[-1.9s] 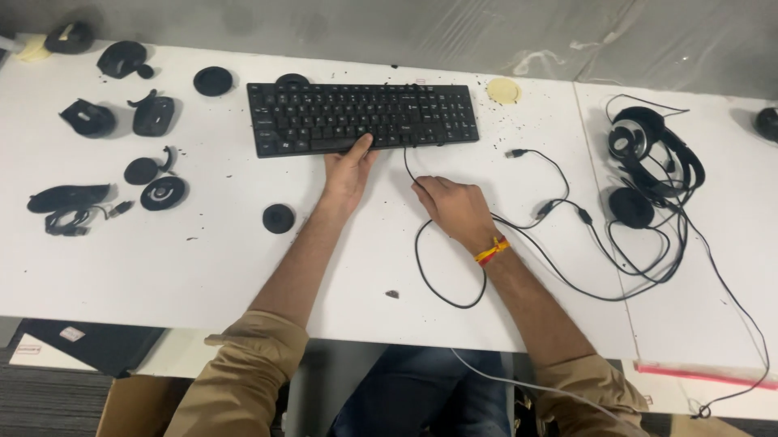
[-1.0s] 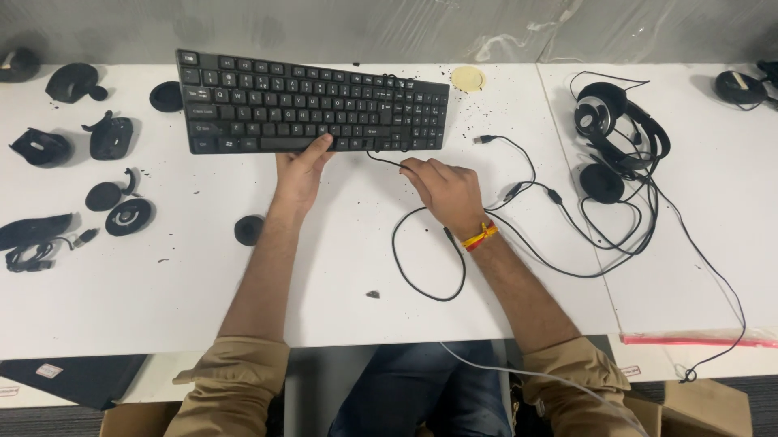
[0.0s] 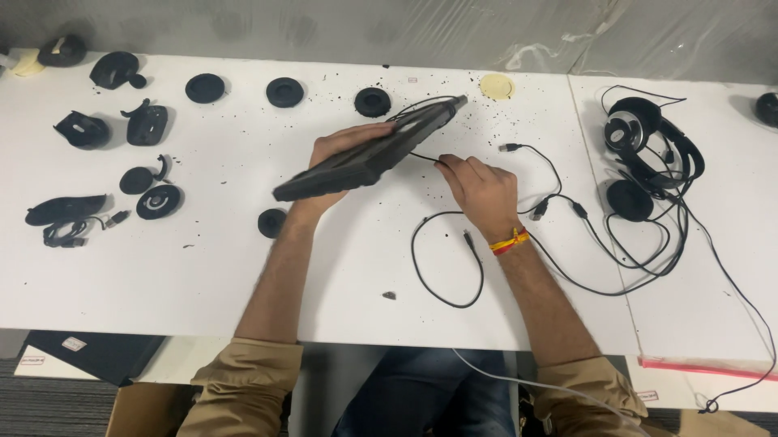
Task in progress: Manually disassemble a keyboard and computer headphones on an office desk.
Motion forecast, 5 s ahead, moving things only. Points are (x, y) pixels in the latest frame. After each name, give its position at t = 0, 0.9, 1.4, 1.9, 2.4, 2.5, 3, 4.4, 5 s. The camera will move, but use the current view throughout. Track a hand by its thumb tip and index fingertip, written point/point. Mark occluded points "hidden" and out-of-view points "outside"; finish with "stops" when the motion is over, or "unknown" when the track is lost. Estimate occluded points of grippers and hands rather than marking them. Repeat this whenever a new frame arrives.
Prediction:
black wired keyboard: (371, 155) (391, 156) (406, 154) (408, 156) (413, 147) (412, 147) (414, 150) (434, 161) (431, 146)
left hand: (385, 167)/(391, 133) (294, 136)/(321, 132) (318, 170)/(313, 144) (312, 152)/(320, 140) (308, 174)/(334, 141) (315, 176)/(331, 135) (319, 150)/(293, 130) (356, 168)/(354, 146) (377, 214)/(380, 144)
right hand: (438, 166)/(447, 160) (421, 191)/(431, 174) (431, 189)/(440, 177) (441, 186)/(443, 175) (439, 184)/(439, 179) (438, 184)/(439, 181) (440, 183)/(441, 181) (451, 183)/(441, 176) (452, 180)/(444, 176)

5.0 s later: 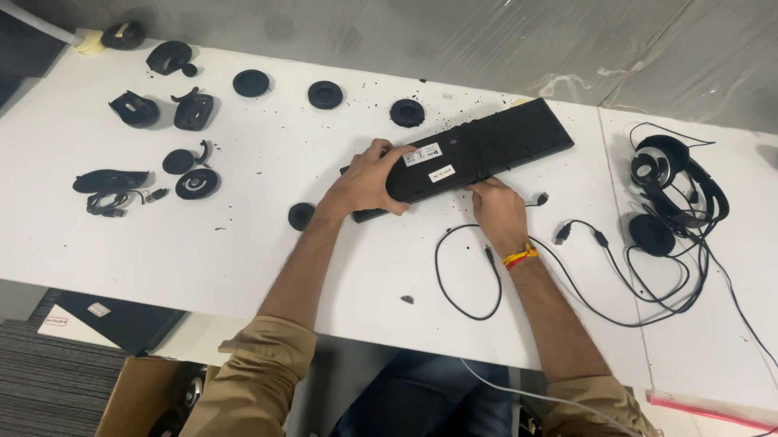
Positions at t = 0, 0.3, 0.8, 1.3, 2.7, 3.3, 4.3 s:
black wired keyboard: (459, 157) (440, 150) (466, 167) (451, 167) (442, 168) (440, 167) (436, 164)
left hand: (402, 216)/(412, 150) (404, 208)/(412, 144) (409, 172)/(428, 148) (395, 179)/(406, 155) (441, 218)/(445, 195) (444, 214)/(443, 197) (445, 199)/(440, 191)
right hand: (476, 192)/(469, 187) (468, 189)/(467, 183) (458, 191)/(458, 186) (454, 200)/(446, 192) (449, 212)/(451, 198) (451, 207)/(455, 194) (449, 204)/(450, 185)

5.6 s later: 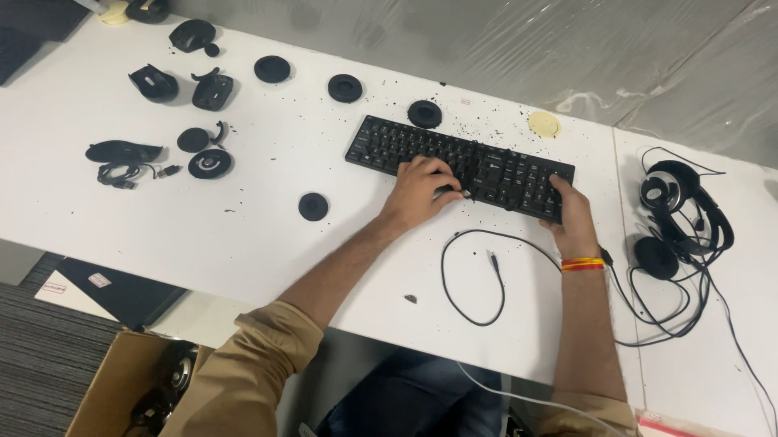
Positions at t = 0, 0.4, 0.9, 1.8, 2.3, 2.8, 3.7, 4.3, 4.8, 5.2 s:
black wired keyboard: (461, 166) (449, 123) (396, 111) (308, 178) (165, 375) outside outside outside outside outside
left hand: (460, 200)/(456, 193) (429, 155)/(400, 137) (353, 135)/(390, 129) (285, 280)/(319, 242) outside/(161, 433) outside outside outside (219, 421)/(215, 388) (287, 335)/(292, 312)
right hand: (556, 178)/(549, 184) (536, 177)/(524, 168) (422, 236)/(425, 207) (406, 318)/(390, 293) (335, 419)/(324, 399) outside (255, 424)/(230, 421) (258, 421)/(234, 421) (270, 418)/(249, 412) (316, 309)/(308, 300)

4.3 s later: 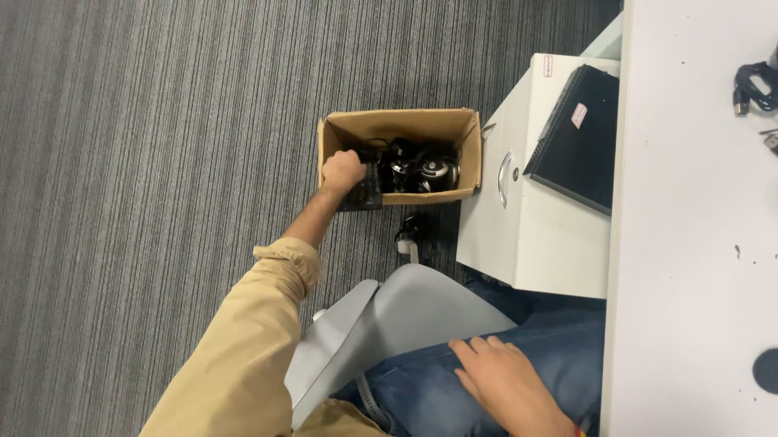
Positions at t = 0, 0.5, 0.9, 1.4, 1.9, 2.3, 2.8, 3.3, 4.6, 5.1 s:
left hand: (362, 165)/(351, 166) (470, 355)/(495, 333) outside outside outside outside unknown
right hand: (459, 375)/(453, 342) (477, 408)/(478, 378) outside outside outside unknown

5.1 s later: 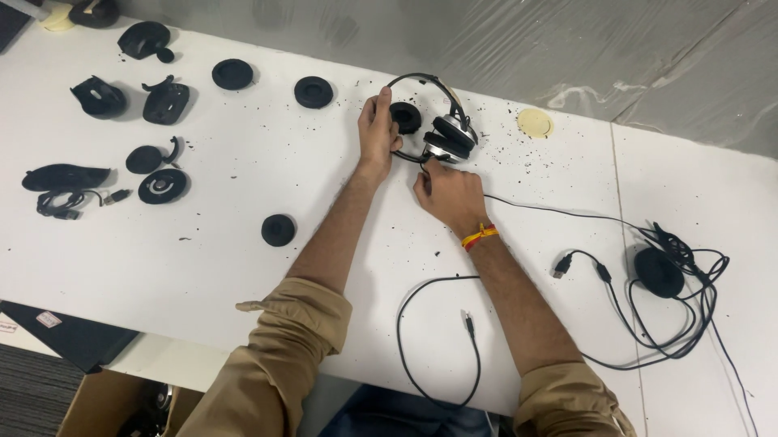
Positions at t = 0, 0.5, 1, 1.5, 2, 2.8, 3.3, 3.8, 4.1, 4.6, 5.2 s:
black and silver headset with microphone: (430, 121) (435, 126) (440, 141) (454, 163) (427, 137) (419, 119) (432, 137) (447, 165) (455, 170) (466, 174) (477, 185)
left hand: (386, 90)/(393, 105) (396, 104)/(406, 98) (369, 127)/(385, 121) (422, 158)/(401, 171) (381, 108)/(394, 126) (408, 60)/(401, 63) (432, 74)/(426, 74) (463, 111)/(454, 109) (476, 159)/(435, 135) (488, 156)/(423, 139) (487, 141)/(455, 134)
right hand: (421, 175)/(430, 177) (424, 171)/(432, 171) (430, 168)/(437, 169) (431, 168)/(439, 165) (429, 173)/(433, 167) (470, 190)/(471, 197) (497, 157)/(509, 144) (482, 159)/(492, 139) (494, 145)/(511, 129) (503, 135)/(503, 122) (511, 121)/(501, 127)

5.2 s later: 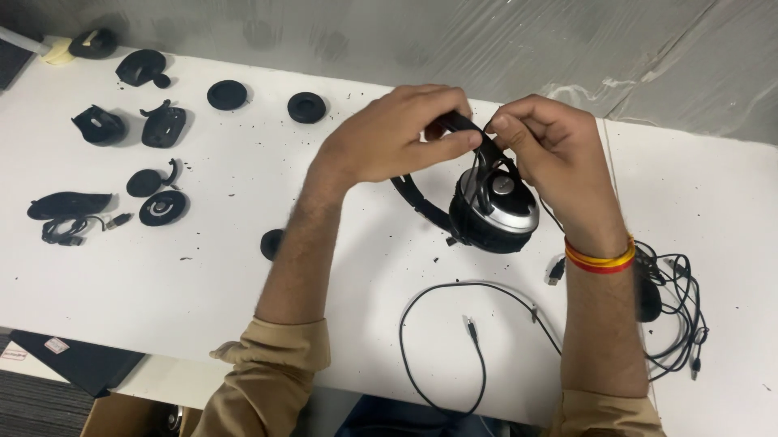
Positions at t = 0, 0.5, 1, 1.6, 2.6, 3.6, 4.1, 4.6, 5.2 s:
black and silver headset with microphone: (469, 186) (468, 175) (499, 173) (478, 82) (434, 60) (476, 114) (484, 160) (492, 193) (504, 206)
left hand: (478, 143)/(447, 139) (476, 149)/(443, 137) (478, 155)/(458, 143) (394, 39)/(394, 90) (407, 33)/(387, 63) (490, 128)/(443, 103) (486, 168)/(462, 128) (482, 209)/(461, 153) (466, 215)/(456, 156)
right hand: (500, 123)/(491, 129) (528, 115)/(528, 112) (530, 113)/(518, 115) (525, 134)/(510, 142) (512, 151)/(520, 143) (502, 156)/(509, 144) (511, 140)/(519, 126) (522, 143)/(528, 129) (538, 145)/(532, 133)

